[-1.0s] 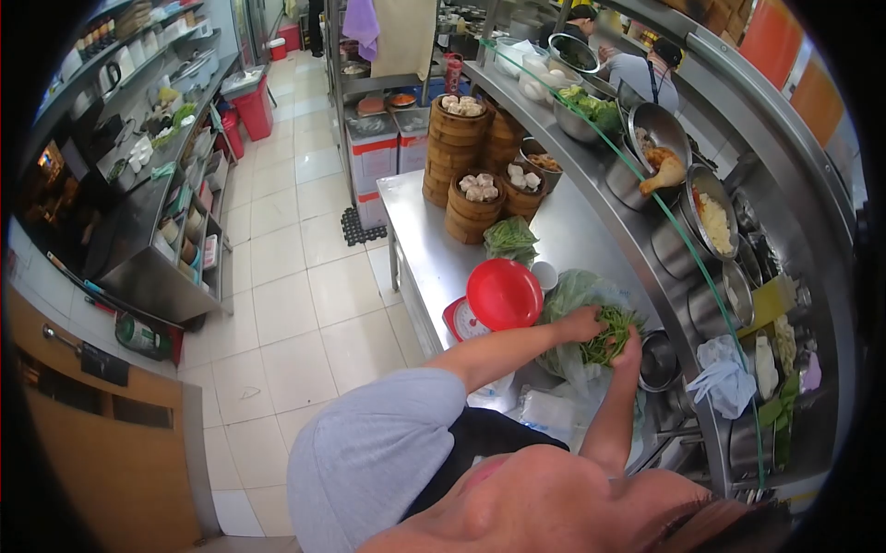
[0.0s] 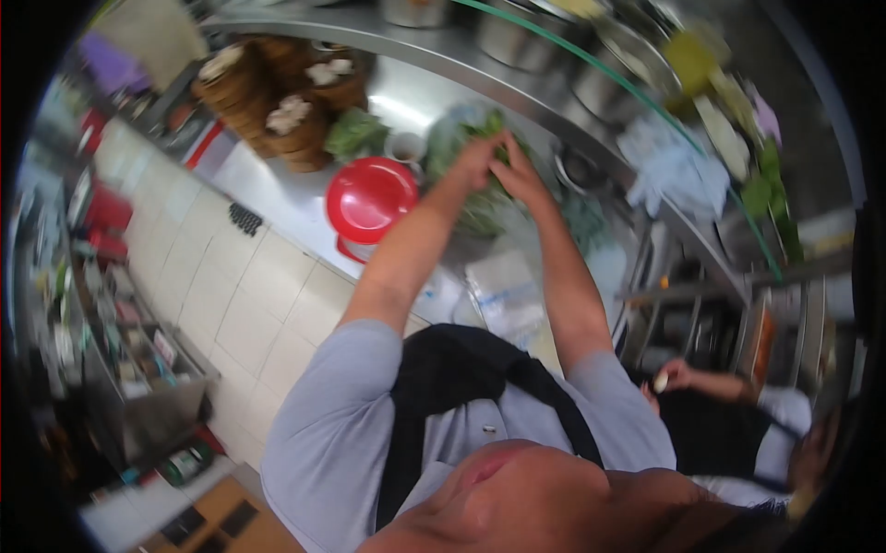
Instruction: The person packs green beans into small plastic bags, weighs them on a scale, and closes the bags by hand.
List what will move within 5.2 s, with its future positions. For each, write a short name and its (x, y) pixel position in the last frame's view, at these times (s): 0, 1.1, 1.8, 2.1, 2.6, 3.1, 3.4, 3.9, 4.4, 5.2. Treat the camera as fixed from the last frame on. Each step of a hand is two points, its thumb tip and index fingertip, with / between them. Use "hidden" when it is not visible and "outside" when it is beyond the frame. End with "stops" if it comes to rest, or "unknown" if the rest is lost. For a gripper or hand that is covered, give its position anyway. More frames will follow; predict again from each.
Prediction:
bunch of green beans: (490, 142) (473, 189) (530, 264) (555, 282) (557, 276) (555, 275) (565, 288) (568, 288) (568, 285) (580, 291)
small clear plastic bag: (438, 297) (413, 285) (510, 333) (519, 324) (525, 316) (533, 309) (538, 314) (542, 313) (547, 314) (550, 313)
left hand: (503, 134)/(509, 138) (490, 180)/(491, 180) (533, 280)/(536, 273) (555, 296)/(556, 290) (561, 288)/(556, 280) (561, 289)/(556, 278) (568, 304)/(564, 294) (572, 301)/(569, 291) (570, 297)/(568, 285) (583, 307)/(582, 293)
right hand: (488, 160)/(505, 130) (430, 272)/(438, 271) (523, 297)/(523, 302) (544, 304)/(542, 304) (545, 304)/(545, 300) (552, 297)/(549, 296) (566, 296)/(561, 292) (564, 295)/(562, 292) (575, 300)/(571, 301) (582, 296)/(579, 293)

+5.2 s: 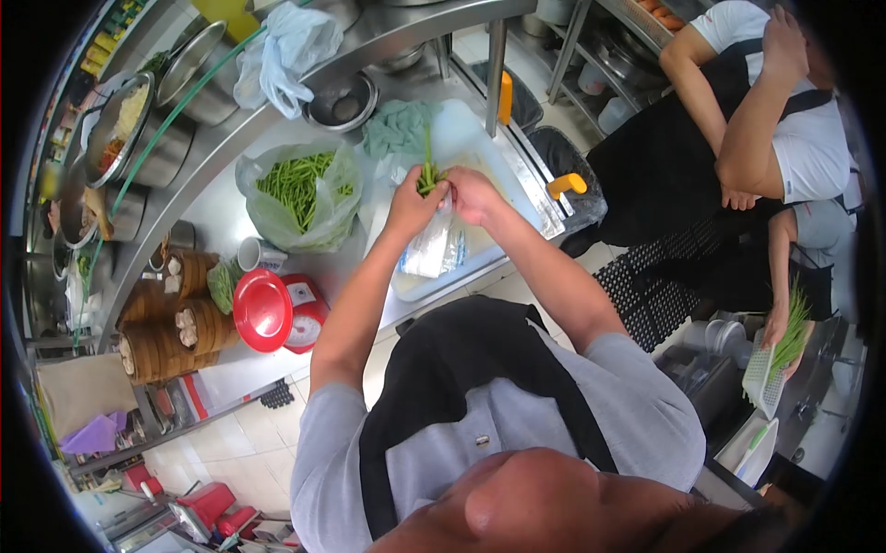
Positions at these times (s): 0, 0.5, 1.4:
bunch of green beans: (426, 176) (436, 185) (390, 208)
small clear plastic bag: (438, 214) (440, 198) (395, 196)
left hand: (443, 181)/(432, 173) (428, 196)/(426, 172) (368, 207)/(376, 196)
right hand: (443, 171)/(439, 174) (442, 166)/(439, 170) (417, 167)/(422, 164)

